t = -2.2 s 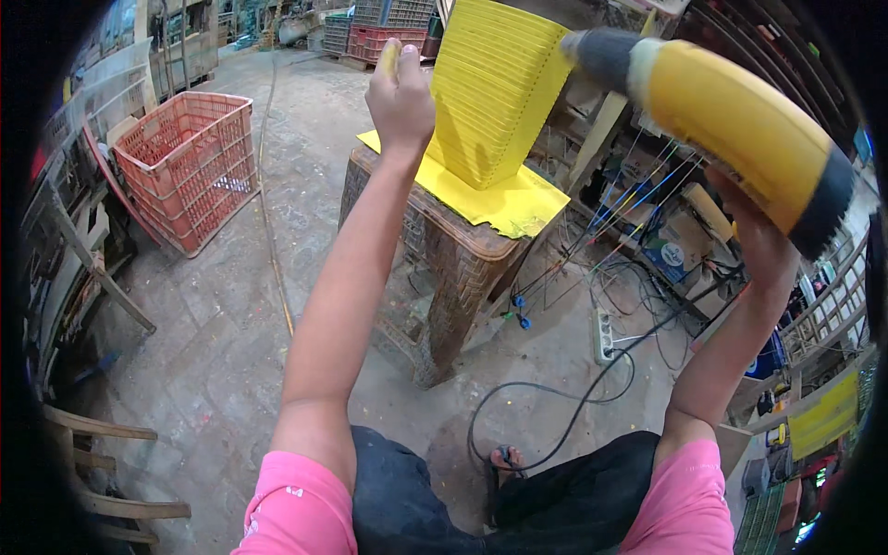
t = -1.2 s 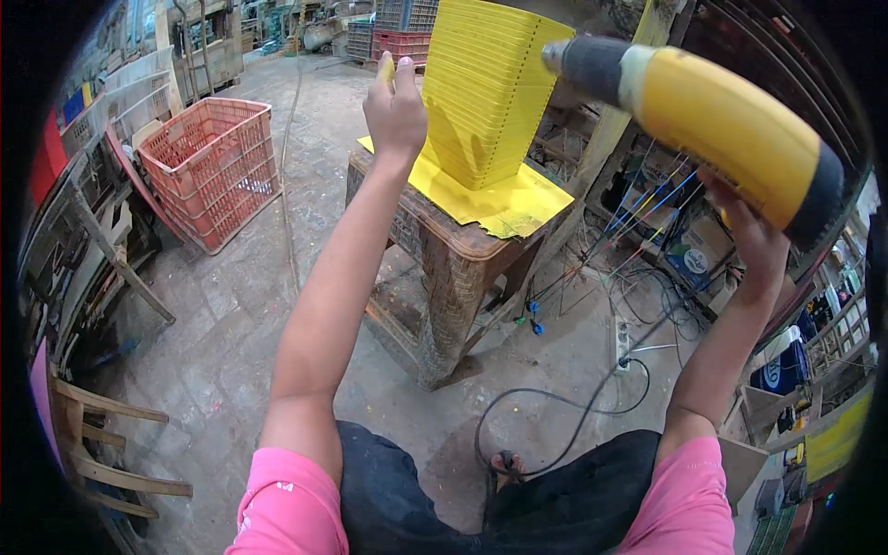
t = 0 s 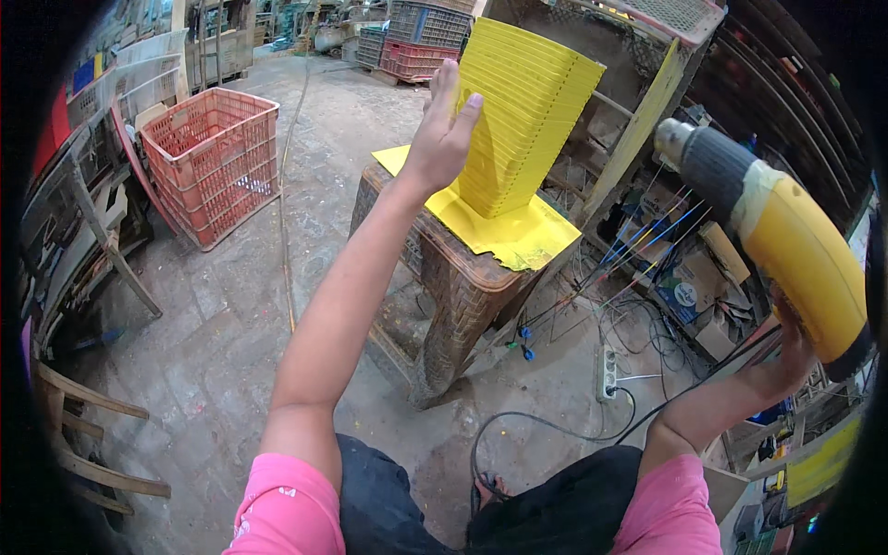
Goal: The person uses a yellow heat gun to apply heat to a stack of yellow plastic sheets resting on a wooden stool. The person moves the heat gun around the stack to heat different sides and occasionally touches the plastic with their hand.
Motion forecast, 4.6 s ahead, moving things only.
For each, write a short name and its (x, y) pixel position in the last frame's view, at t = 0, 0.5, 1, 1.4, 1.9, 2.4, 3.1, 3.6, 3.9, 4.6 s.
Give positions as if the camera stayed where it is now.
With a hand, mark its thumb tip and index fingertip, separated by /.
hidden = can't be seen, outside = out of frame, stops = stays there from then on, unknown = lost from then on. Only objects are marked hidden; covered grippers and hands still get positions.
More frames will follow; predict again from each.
yellow heat gun: (784, 239) (741, 223) (736, 157) (709, 217) (763, 180) (720, 207) (695, 222) (739, 276) (689, 362) (709, 241)
left hand: (467, 94)/(441, 63) (447, 85)/(431, 61) (458, 93)/(433, 69) (513, 162)/(451, 71) (515, 177)/(462, 82) (512, 175)/(463, 85) (511, 181)/(461, 90) (439, 126)/(387, 97) (322, 377)/(300, 354) outside/(156, 499)
right hand: (749, 263)/(769, 237) (721, 240)/(732, 212) (730, 209)/(738, 194) (723, 248)/(729, 227) (755, 222)/(760, 207) (726, 244)/(732, 226) (710, 258)/(720, 228) (719, 322)/(729, 298) (694, 423)/(686, 404) (599, 320)/(638, 325)

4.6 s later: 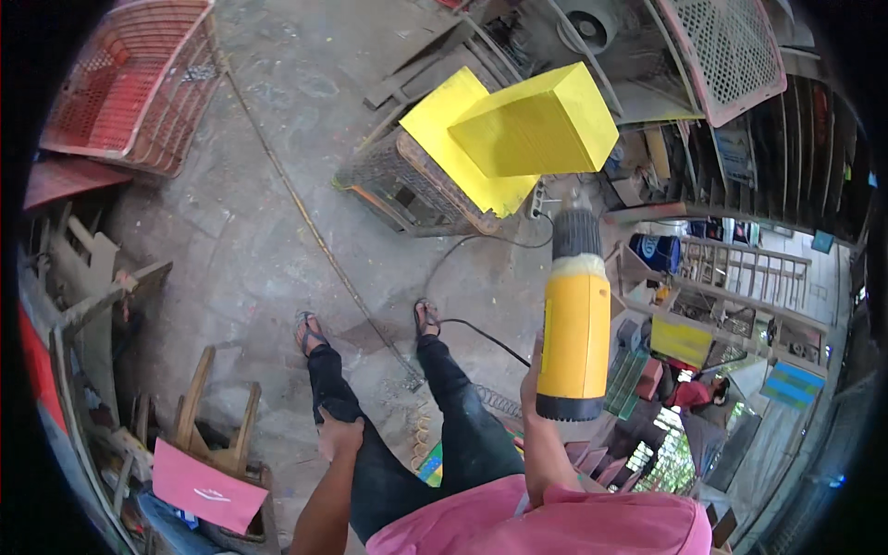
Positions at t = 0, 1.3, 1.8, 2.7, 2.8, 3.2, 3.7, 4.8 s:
yellow heat gun: (576, 319) (551, 284) (460, 244) (480, 253) (499, 265) (491, 276) (506, 273) (523, 287)
left hand: (358, 421)/(315, 405) (363, 421)/(338, 424) stops
right hand: (538, 336)/(548, 328) (524, 335)/(538, 314) (455, 287)/(467, 269) (475, 291)/(485, 277) (491, 303)/(500, 290) (482, 312)/(489, 300) (497, 311)/(507, 298) (505, 326)/(514, 310)

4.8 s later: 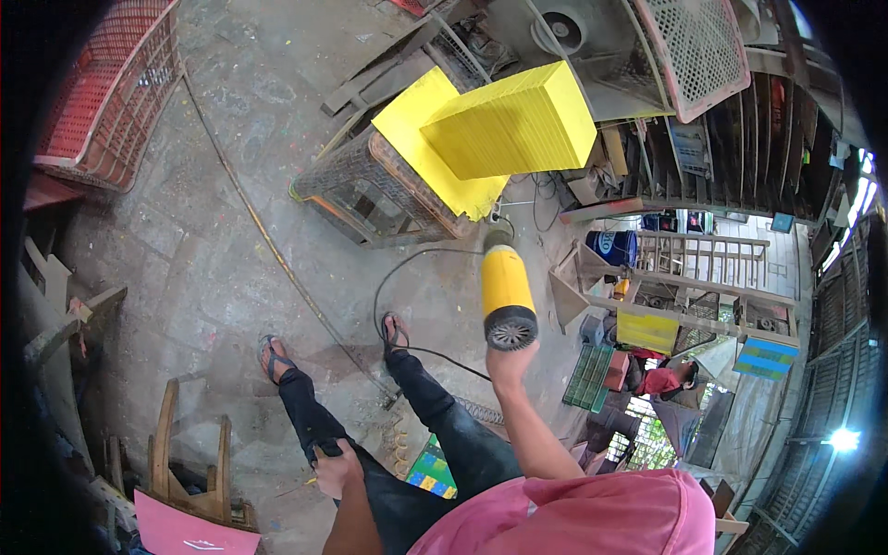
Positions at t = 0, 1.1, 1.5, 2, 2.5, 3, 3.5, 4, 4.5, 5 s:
yellow heat gun: (506, 289) (535, 329) (555, 349) (543, 303) (470, 264) (415, 174) (361, 110) (298, 79) (245, 91) outside
left hand: (340, 443)/(316, 451) (353, 438)/(324, 447) (340, 423)/(318, 427) (187, 463)/(191, 450) (98, 279)/(116, 282) (137, 47)/(144, 65) outside outside outside outside
right hand: (491, 330)/(499, 313) (536, 356)/(540, 346) (565, 378)/(567, 357) (553, 373)/(576, 317) (474, 334)/(497, 294) (409, 241)/(438, 223) (297, 150)/(356, 149) (239, 82)/(279, 115) (253, 43)/(243, 70) outside

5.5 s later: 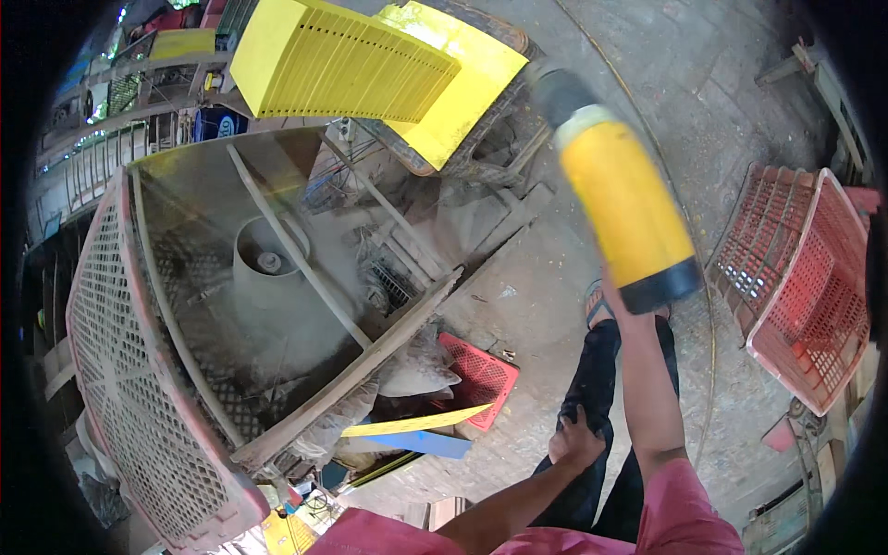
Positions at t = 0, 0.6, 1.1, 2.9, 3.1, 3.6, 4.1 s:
yellow heat gun: (617, 194) (563, 184) (598, 188) hidden hidden hidden hidden
right hand: (592, 245)/(599, 218) (565, 249)/(576, 214) (582, 247)/(582, 217) unknown

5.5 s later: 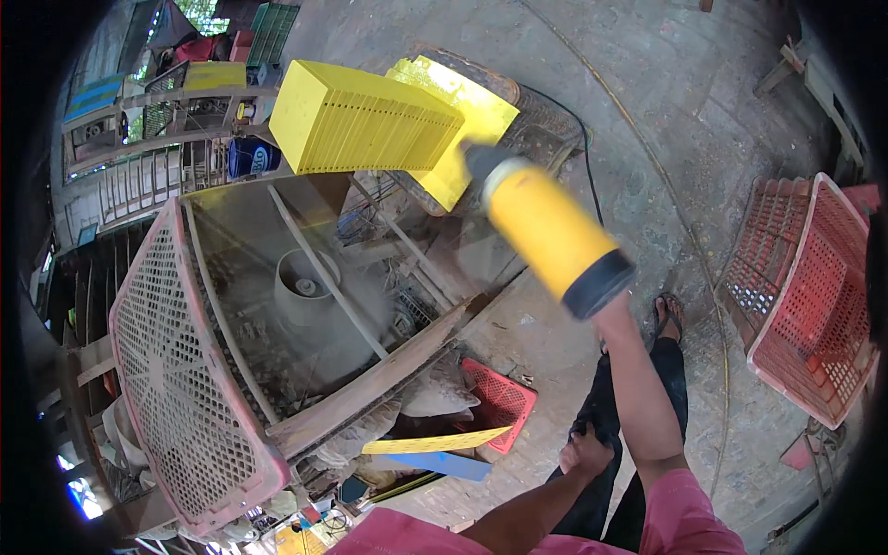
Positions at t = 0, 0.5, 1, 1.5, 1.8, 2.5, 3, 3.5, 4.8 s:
yellow heat gun: (544, 229) (541, 223) (552, 212) (544, 223) (538, 261) (482, 286) (519, 251) (522, 240) (706, 88)
left hand: (607, 444)/(588, 422) (607, 444)/(588, 421) (607, 443)/(588, 421) (606, 443)/(588, 421) (606, 443)/(587, 422) (608, 444)/(588, 423) (609, 445)/(589, 423) (608, 443)/(588, 423) (532, 334)/(541, 327)
right hand: (558, 275)/(559, 248) (563, 263)/(568, 236) (565, 259)/(573, 236) (567, 265)/(573, 236) (579, 284)/(582, 247) (523, 308)/(518, 260) (545, 281)/(548, 240) (539, 273)/(544, 239) (678, 126)/(686, 115)

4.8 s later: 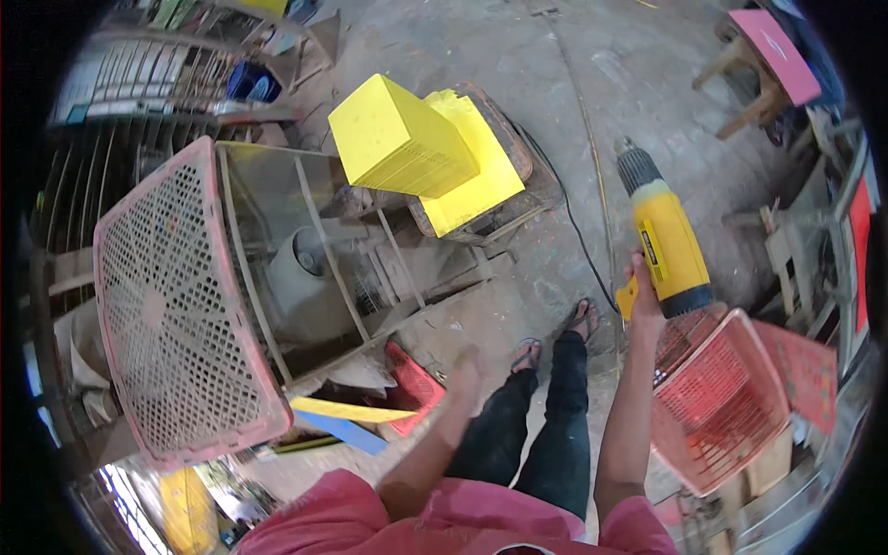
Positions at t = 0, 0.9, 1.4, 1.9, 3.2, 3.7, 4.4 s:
yellow heat gun: (666, 239) (648, 57) outside outside (352, 68) (342, 88) (373, 35)
left hand: (470, 348)/(476, 343) (393, 208)/(424, 189) (385, 208)/(408, 183) (415, 202)/(421, 201) (519, 11)/(563, 35) (512, 10)/(560, 35) (519, 36)/(539, 36)
right hand: (632, 256)/(643, 248) (642, 84)/(638, 75) (594, 15)/(590, 14) outside (359, 51)/(364, 53) (346, 66)/(349, 71) (375, 17)/(371, 29)

